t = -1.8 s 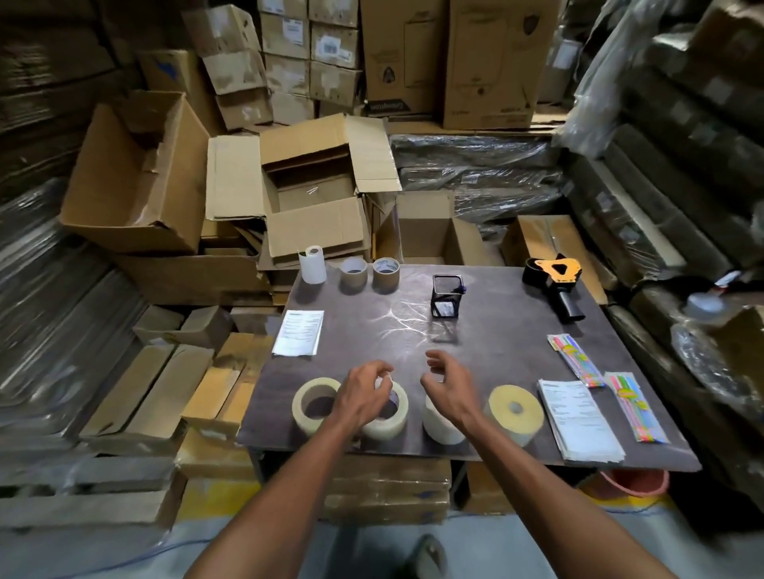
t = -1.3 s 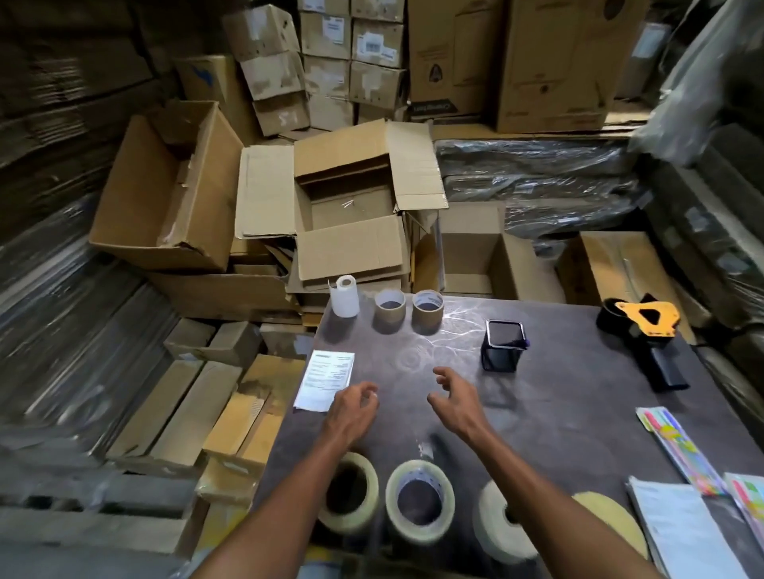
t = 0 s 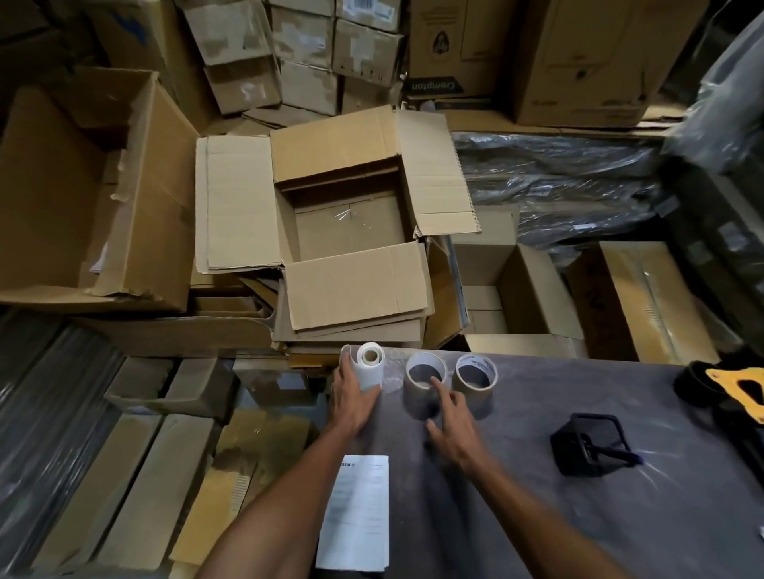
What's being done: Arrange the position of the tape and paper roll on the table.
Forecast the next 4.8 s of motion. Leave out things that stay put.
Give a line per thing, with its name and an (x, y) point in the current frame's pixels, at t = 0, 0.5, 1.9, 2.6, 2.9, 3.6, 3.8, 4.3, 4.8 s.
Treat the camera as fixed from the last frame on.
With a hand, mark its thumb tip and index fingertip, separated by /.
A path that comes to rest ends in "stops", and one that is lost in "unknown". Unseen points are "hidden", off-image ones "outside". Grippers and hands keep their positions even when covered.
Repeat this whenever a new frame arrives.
small white paper roll: (370, 365) (383, 367) (459, 533) (458, 562) stops
thin brown tape roll: (425, 376) (428, 375) (496, 522) (496, 540) (496, 551) stops
brown tape roll with printed core: (475, 378) (475, 378) (475, 378) (475, 378) (475, 378) (473, 378) (472, 385) (502, 453) (545, 530)
left hand: (379, 391)/(346, 351) (388, 381)/(375, 361) (476, 568)/(461, 528) outside/(451, 533) (421, 534)/(430, 499) (419, 498)/(419, 470) (417, 496)/(419, 468) (417, 499)/(420, 485) (415, 541)/(425, 528)
right hand: (429, 424)/(435, 379) (433, 406)/(428, 388) outside/(516, 575) outside/(527, 559) (536, 520)/(539, 523) (481, 405)/(482, 381) (485, 403)/(484, 397) (519, 486)/(520, 483) (563, 577)/(561, 572)

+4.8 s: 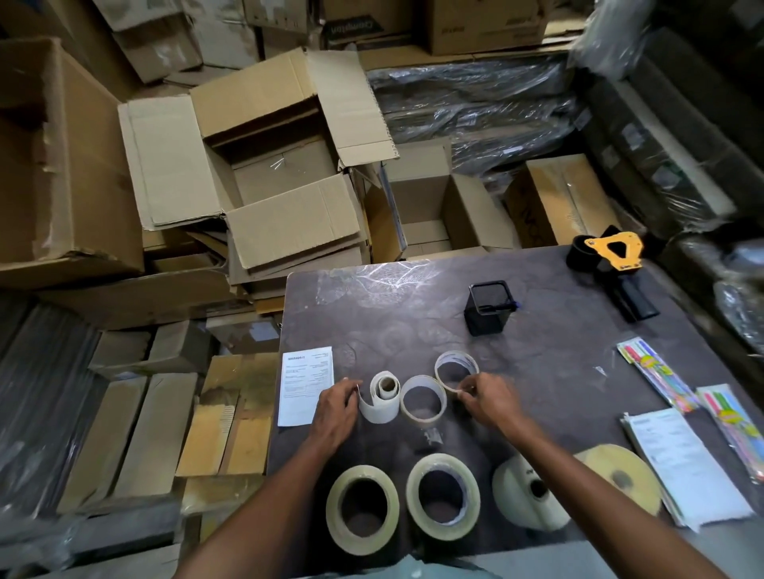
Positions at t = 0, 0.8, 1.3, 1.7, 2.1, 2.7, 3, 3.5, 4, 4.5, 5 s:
large white label roll: (529, 492) (529, 492) (529, 492) (529, 492) (529, 492) (529, 492) (535, 494) (530, 485) (538, 489) (507, 474) (371, 363)
yellow label roll: (621, 480) (621, 480) (621, 480) (621, 480) (621, 480) (621, 480) (614, 485) (614, 483) (614, 481) (569, 431) (449, 325)
left hand: (352, 394)/(361, 386) (345, 429)/(347, 407) (357, 474)/(355, 459) (382, 532)/(345, 472) (388, 544)/(344, 481) (543, 576)/(493, 480) (571, 561)/(514, 468) (578, 536)/(513, 457) (589, 540)/(542, 479) (551, 513)/(511, 461) (406, 397)/(360, 347)
right hand: (463, 396)/(464, 396) (466, 415)/(468, 383) (416, 499)/(421, 458) (424, 549)/(433, 494) (452, 556)/(458, 506) (582, 563)/(598, 565) (611, 533)/(672, 494) (606, 525)/(653, 461) (607, 526)/(628, 462) (557, 478)/(577, 412) (431, 364)/(455, 302)

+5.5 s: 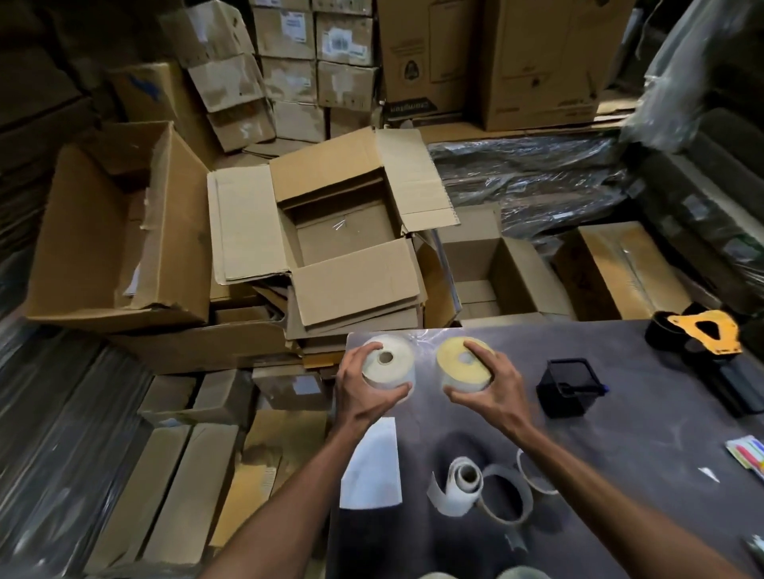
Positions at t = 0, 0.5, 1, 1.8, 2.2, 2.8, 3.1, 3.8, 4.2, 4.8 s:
large white label roll: (388, 363) (372, 346) (380, 338) stops
yellow label roll: (463, 363) (436, 347) (429, 334) (427, 339) stops
left hand: (409, 385)/(381, 346) (386, 363)/(368, 333) (394, 352)/(375, 324) (392, 360)/(374, 325) (378, 374)/(364, 348) (399, 451)/(394, 449) (428, 539)/(421, 540) outside outside outside
right hand: (446, 394)/(466, 343) (421, 370)/(438, 331) (415, 353)/(433, 318) (417, 363)/(434, 323) (434, 362)/(454, 332) (502, 410)/(496, 400) (539, 491)/(531, 478) outside outside outside

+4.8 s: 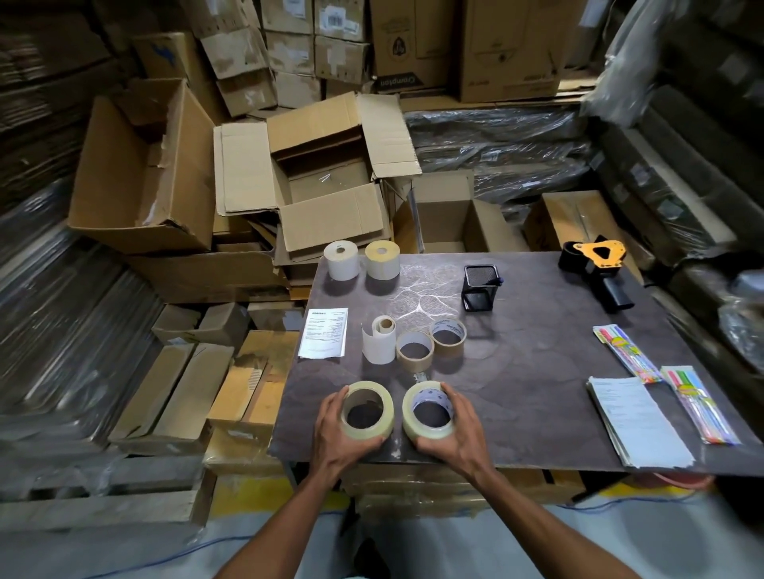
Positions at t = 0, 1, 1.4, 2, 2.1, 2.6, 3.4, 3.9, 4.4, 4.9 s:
clear tape roll with plain core: (365, 412) (443, 292) (432, 256) (431, 248) (432, 251) (436, 259) (434, 260) stops
clear tape roll with printed core: (430, 412) (516, 296) (497, 258) (487, 228) (485, 229) (482, 254) (478, 262) stops
left hand: (387, 437)/(351, 390) (468, 308)/(427, 265) (454, 262)/(415, 233) (453, 246)/(417, 230) (453, 248)/(417, 234) (457, 256)/(427, 243) (454, 257)/(424, 248) (451, 271)/(418, 247) (440, 281)/(418, 263) (460, 298)/(455, 285)
right hand: (416, 444)/(444, 386) (501, 315)/(540, 269) (483, 268)/(516, 231) (476, 235)/(499, 205) (476, 237)/(496, 208) (480, 260)/(486, 234) (476, 266)/(481, 242) (477, 271)/(480, 240) (508, 296)/(509, 266) (531, 319)/(528, 301)

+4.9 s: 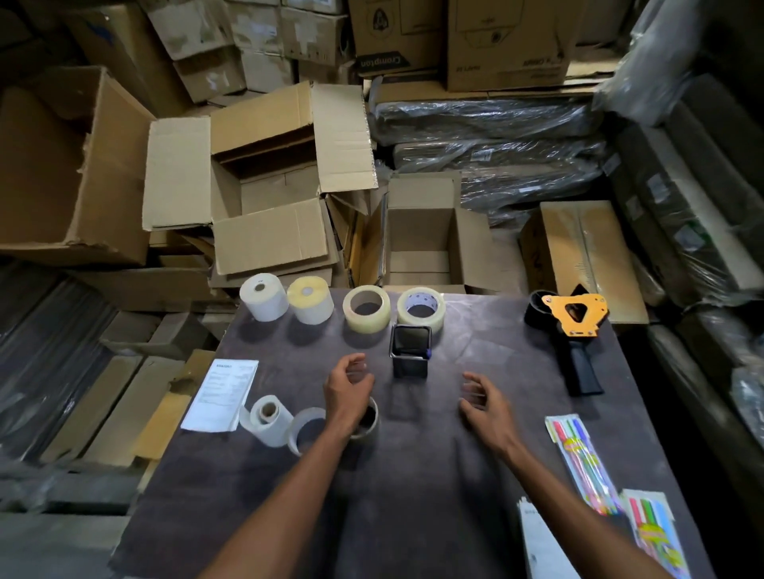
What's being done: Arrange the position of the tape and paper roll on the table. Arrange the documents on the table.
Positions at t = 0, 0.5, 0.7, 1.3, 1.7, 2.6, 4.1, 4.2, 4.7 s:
thick stack of printed documents: (543, 543) (543, 543) (543, 543) (543, 543) outside (563, 572) (564, 569) (563, 559) (551, 512)
left hand: (368, 380)/(366, 361) (397, 492)/(397, 481) (413, 548)/(416, 535) outside/(498, 575) outside/(552, 564) outside/(541, 571) outside/(540, 570) outside/(543, 569) (530, 553)/(539, 530)
right hand: (464, 406)/(463, 380) (464, 502)/(462, 474) (478, 556)/(475, 526) outside/(573, 577) outside/(602, 578) outside/(605, 569) outside/(610, 548) outside/(617, 543) (594, 564)/(580, 535)

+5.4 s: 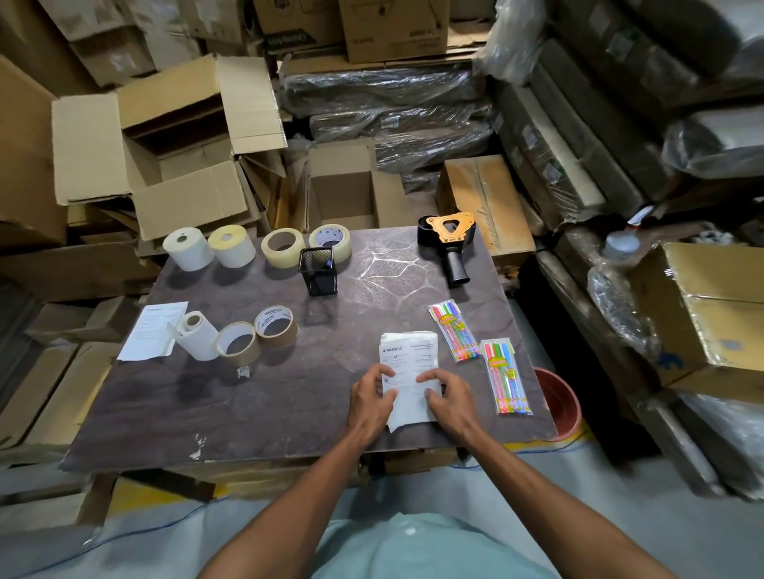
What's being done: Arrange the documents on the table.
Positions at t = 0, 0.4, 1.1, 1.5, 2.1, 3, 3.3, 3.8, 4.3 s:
thick stack of printed documents: (409, 378) (398, 366) (393, 381) (393, 381) (384, 378) (386, 384) (391, 361) (397, 359) (366, 376)
left hand: (392, 393)/(391, 377) (391, 366)/(391, 357) (373, 373)/(374, 368) (370, 375)/(368, 367) (364, 371)/(336, 348) (377, 378)/(355, 348) (379, 375)/(378, 355) (378, 379)/(371, 351) (349, 401)/(351, 382)
right hand: (431, 394)/(421, 383) (421, 380)/(413, 359) (418, 369)/(420, 364) (422, 372)/(426, 362) (407, 381)/(425, 339) (400, 387)/(392, 367) (405, 379)/(404, 355) (417, 380)/(428, 347) (385, 389)/(378, 368)

